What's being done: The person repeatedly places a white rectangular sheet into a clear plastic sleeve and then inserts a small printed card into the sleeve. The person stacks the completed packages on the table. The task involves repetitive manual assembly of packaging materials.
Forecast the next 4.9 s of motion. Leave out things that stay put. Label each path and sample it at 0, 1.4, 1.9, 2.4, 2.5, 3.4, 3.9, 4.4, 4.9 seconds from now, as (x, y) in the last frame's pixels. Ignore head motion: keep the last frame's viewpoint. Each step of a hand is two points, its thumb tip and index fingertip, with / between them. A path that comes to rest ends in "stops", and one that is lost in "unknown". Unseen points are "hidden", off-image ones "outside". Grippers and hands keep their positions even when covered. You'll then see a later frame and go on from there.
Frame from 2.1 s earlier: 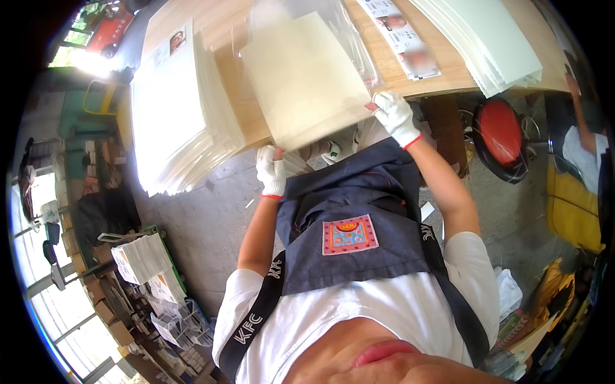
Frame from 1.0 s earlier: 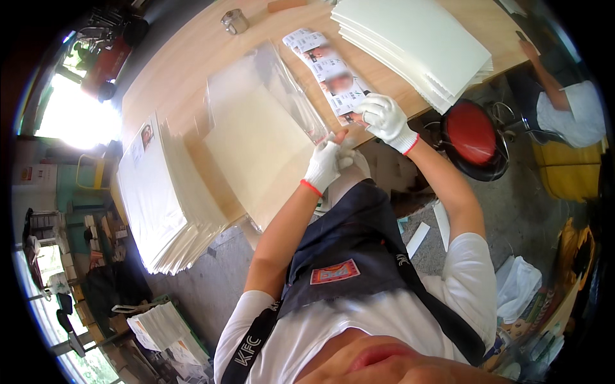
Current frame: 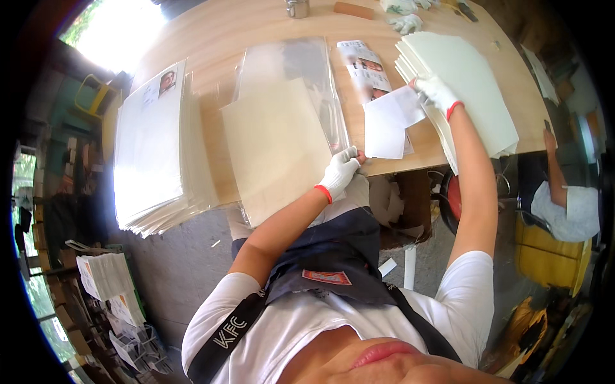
white sheet in clear sleeve: (276, 149) (287, 155) (283, 155) (279, 149) (267, 148) (149, 155) stops
printed photo label: (404, 106) (284, 103) (274, 102) (266, 108) (256, 110) (145, 103) stops
left hand: (363, 157)/(364, 159) (284, 118)/(272, 101) (275, 121)/(263, 106) (256, 205)/(252, 199) (241, 205)/(237, 201) (131, 215)/(126, 201) (167, 246)/(160, 241) (281, 153)/(279, 134) (268, 120)/(263, 107)
right hand: (411, 84)/(409, 87) (317, 104)/(306, 91) (316, 85)/(314, 82) (359, 175)/(354, 180) (344, 180)/(340, 185) (189, 129)/(195, 100) (338, 156)/(332, 145) (346, 161)/(344, 150) (321, 145)/(322, 133)

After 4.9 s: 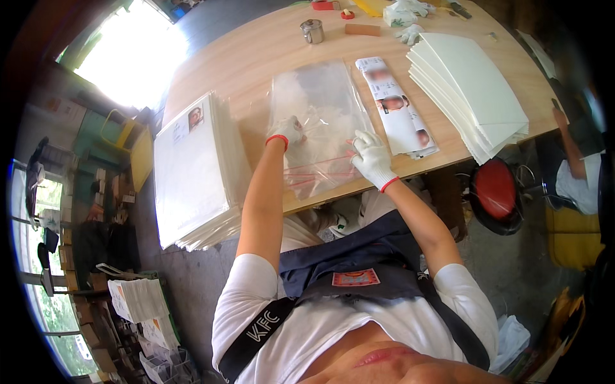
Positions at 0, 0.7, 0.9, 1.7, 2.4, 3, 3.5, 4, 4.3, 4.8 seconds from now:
white rectangular sheet: (473, 84) (473, 84) (478, 79) (473, 94) (424, 139) (389, 186) (373, 185) (361, 187) (330, 140) (325, 140)
clear plastic sleeve: (317, 120) (324, 130) (324, 130) (314, 123) (308, 126) (309, 122) (311, 123) (323, 131) (323, 135) (323, 142)
left hand: (303, 139)/(296, 128) (293, 203)/(290, 197) (298, 225)/(295, 209) (326, 147)/(319, 130) (300, 171)/(305, 162) (294, 172)/(302, 160) (317, 172)/(314, 162) (362, 202)/(365, 197) (358, 205)/(362, 203) (319, 218)/(326, 217)
right hand: (355, 154)/(354, 143) (462, 152)/(463, 143) (482, 124)/(485, 117) (489, 154)/(497, 154) (494, 155)/(485, 145) (454, 206)/(440, 201) (433, 207)/(425, 198) (405, 213)/(400, 212) (381, 178)/(368, 173) (332, 219)/(332, 214)

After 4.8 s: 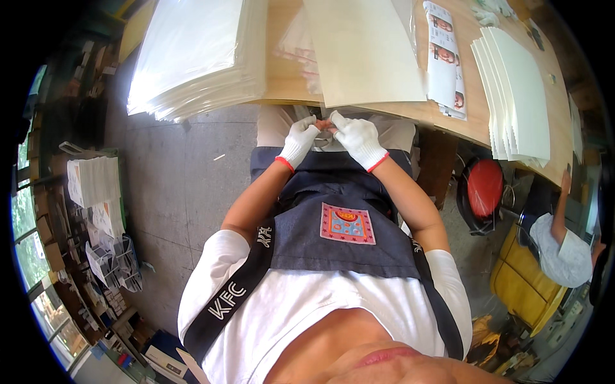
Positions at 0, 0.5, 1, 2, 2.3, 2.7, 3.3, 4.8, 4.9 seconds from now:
white label backing strip: (441, 56) (441, 56) (441, 56) (438, 65) (430, 102) (426, 89) (429, 67) (433, 62) (433, 62)
white rectangular sheet: (365, 48) (359, 59) (363, 58) (353, 61) (353, 61) (353, 61) (353, 61) (357, 76) (354, 74)
clear plastic sleeve: (365, 48) (360, 59) (363, 58) (353, 61) (353, 61) (353, 61) (353, 61) (357, 76) (354, 74)
printed photo label: (442, 47) (442, 47) (442, 47) (442, 58) (435, 89) (430, 74) (476, 47) (370, 27) (363, 25)
thin adhesive liner strip: (329, 125) (446, 145) hidden hidden hidden hidden hidden hidden hidden
printed photo label: (439, 18) (439, 18) (439, 18) (449, 28) (444, 54) (433, 43) (445, 22) (420, 21) (420, 21)
left hand: (321, 122)/(327, 124) (306, 131)/(308, 134) (320, 121)/(321, 117) (389, 93)/(396, 100) (411, 98)/(409, 98) (422, 97)/(421, 96) (412, 75)/(419, 69) (350, 40)/(347, 23) (351, 39)/(347, 23)
right hand: (334, 129)/(337, 123) (462, 157)/(459, 158) (409, 123)/(411, 113) (439, 101)/(443, 93) (421, 141)/(427, 135) (431, 100)/(434, 96) (506, 42)/(504, 43) (364, 27)/(363, 19) (365, 23)/(364, 17)

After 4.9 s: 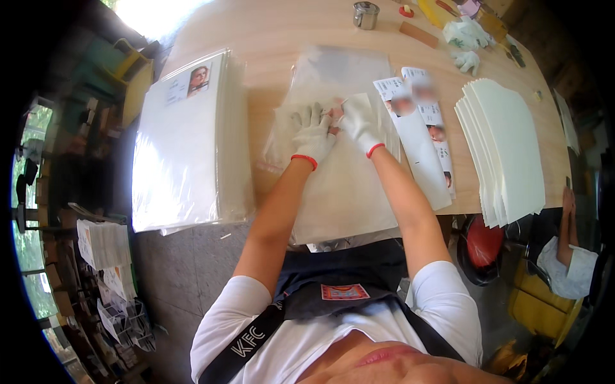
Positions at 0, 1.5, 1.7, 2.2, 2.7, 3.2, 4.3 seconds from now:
white rectangular sheet: (336, 173) (174, 162) stops
clear plastic sleeve: (336, 173) (174, 162) stops
printed photo label: (338, 110) (183, 89) stops
white rectangular sheet: (511, 146) (511, 146) (511, 146) (510, 149) (510, 137) (400, 237) (389, 227)
left hand: (328, 132)/(323, 113) (153, 228)/(140, 222) (189, 243)/(181, 237) (291, 229)/(297, 221) (328, 175)/(332, 163) (309, 163)/(320, 155) (332, 175)/(317, 163)
right hand: (339, 113)/(338, 104) (298, 176)/(290, 185) (439, 198)/(433, 196) (522, 194)/(513, 195) (533, 194)/(528, 184) (456, 270)/(447, 252) (417, 280)/(411, 265)

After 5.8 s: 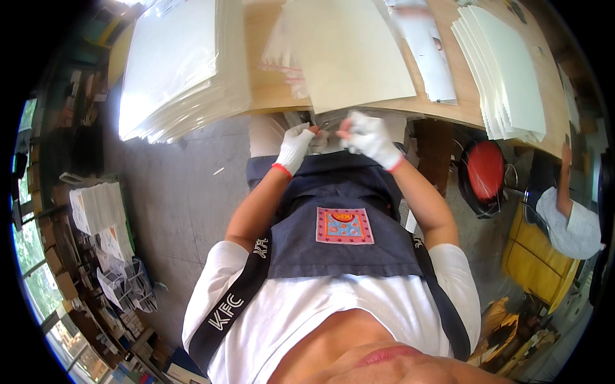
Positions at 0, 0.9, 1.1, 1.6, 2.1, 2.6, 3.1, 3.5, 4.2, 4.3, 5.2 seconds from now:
white label backing strip: (424, 48) (424, 48) (424, 48) (424, 48) (433, 42) (431, 46) (420, 98) (458, 138) (458, 178) (458, 181) (438, 156)
white rectangular sheet: (351, 50) (344, 59) (350, 60) (341, 70) stops
clear plastic sleeve: (351, 50) (345, 58) (350, 60) (341, 70) stops
printed photo label: (406, 8) (406, 8) (406, 8) (406, 8) (417, 5) (418, 6) (405, 48) (454, 96) (457, 135) (455, 142) (401, 46)
thin adhesive liner strip: (336, 131) (437, 133) (420, 188) hidden hidden hidden hidden hidden hidden hidden hidden
left hand: (313, 128)/(319, 130) (300, 133)/(304, 137) (297, 133)/(297, 124) (294, 122)/(291, 125) (278, 108)/(275, 104) (353, 104)/(352, 99) (392, 94)/(396, 97) (422, 116)/(421, 114) (431, 152)/(435, 148) (434, 155)/(434, 152) (365, 82)/(362, 62)
right hand: (350, 131)/(352, 129) (455, 142)/(452, 144) (430, 181)/(434, 182) (394, 111)/(401, 115) (429, 82)/(446, 75) (429, 76)/(447, 73) (421, 136)/(424, 132) (444, 160)/(460, 148) (448, 153)/(452, 151) (449, 153)/(452, 153) (428, 75)/(427, 66)

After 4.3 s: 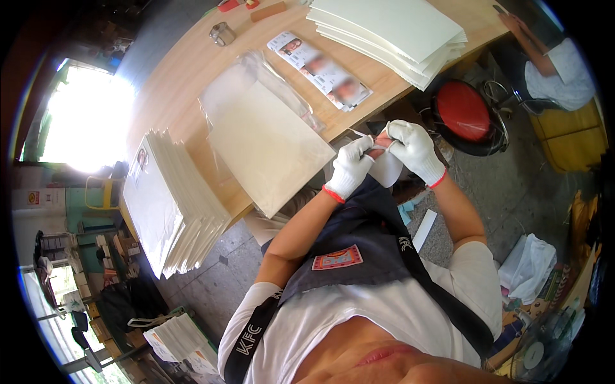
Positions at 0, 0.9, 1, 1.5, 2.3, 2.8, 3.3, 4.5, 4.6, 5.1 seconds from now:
white label backing strip: (385, 167) (352, 164) (352, 164) hidden hidden hidden hidden hidden hidden hidden
white rectangular sheet: (269, 147) (269, 147) (269, 147) (272, 147) (266, 145) (246, 145) (154, 206) stops
clear plastic sleeve: (269, 147) (269, 147) (269, 147) (272, 147) (266, 145) (246, 145) (154, 206) stops
printed photo label: (365, 136) (289, 97) (278, 97) (254, 103) (246, 109) (229, 115) (140, 164) stops
white rectangular sheet: (394, 19) (394, 19) (394, 19) (394, 19) (394, 19) (394, 19) (394, 19) (388, 1) (384, 3) (342, 161)
clear plastic sleeve: hidden hidden hidden hidden hidden hidden (218, 138) (240, 121) (242, 120) (241, 112)
left hand: (377, 154)/(376, 150) (288, 144)/(277, 131) (271, 145)/(260, 135) (252, 121)/(245, 112) (266, 187)/(249, 179) (246, 204)/(237, 202) (161, 270)/(155, 263) (254, 163)/(252, 152) (252, 159)/(251, 149) (248, 150)/(249, 145)
right hand: (383, 142)/(387, 140) (320, 98)/(314, 93) (305, 97)/(299, 93) (277, 97)/(262, 94) (333, 137)/(347, 134) (328, 153)/(327, 158) (192, 205)/(202, 207) (436, 17)/(432, 16) (434, 23)/(430, 19) (415, 149)/(398, 138)

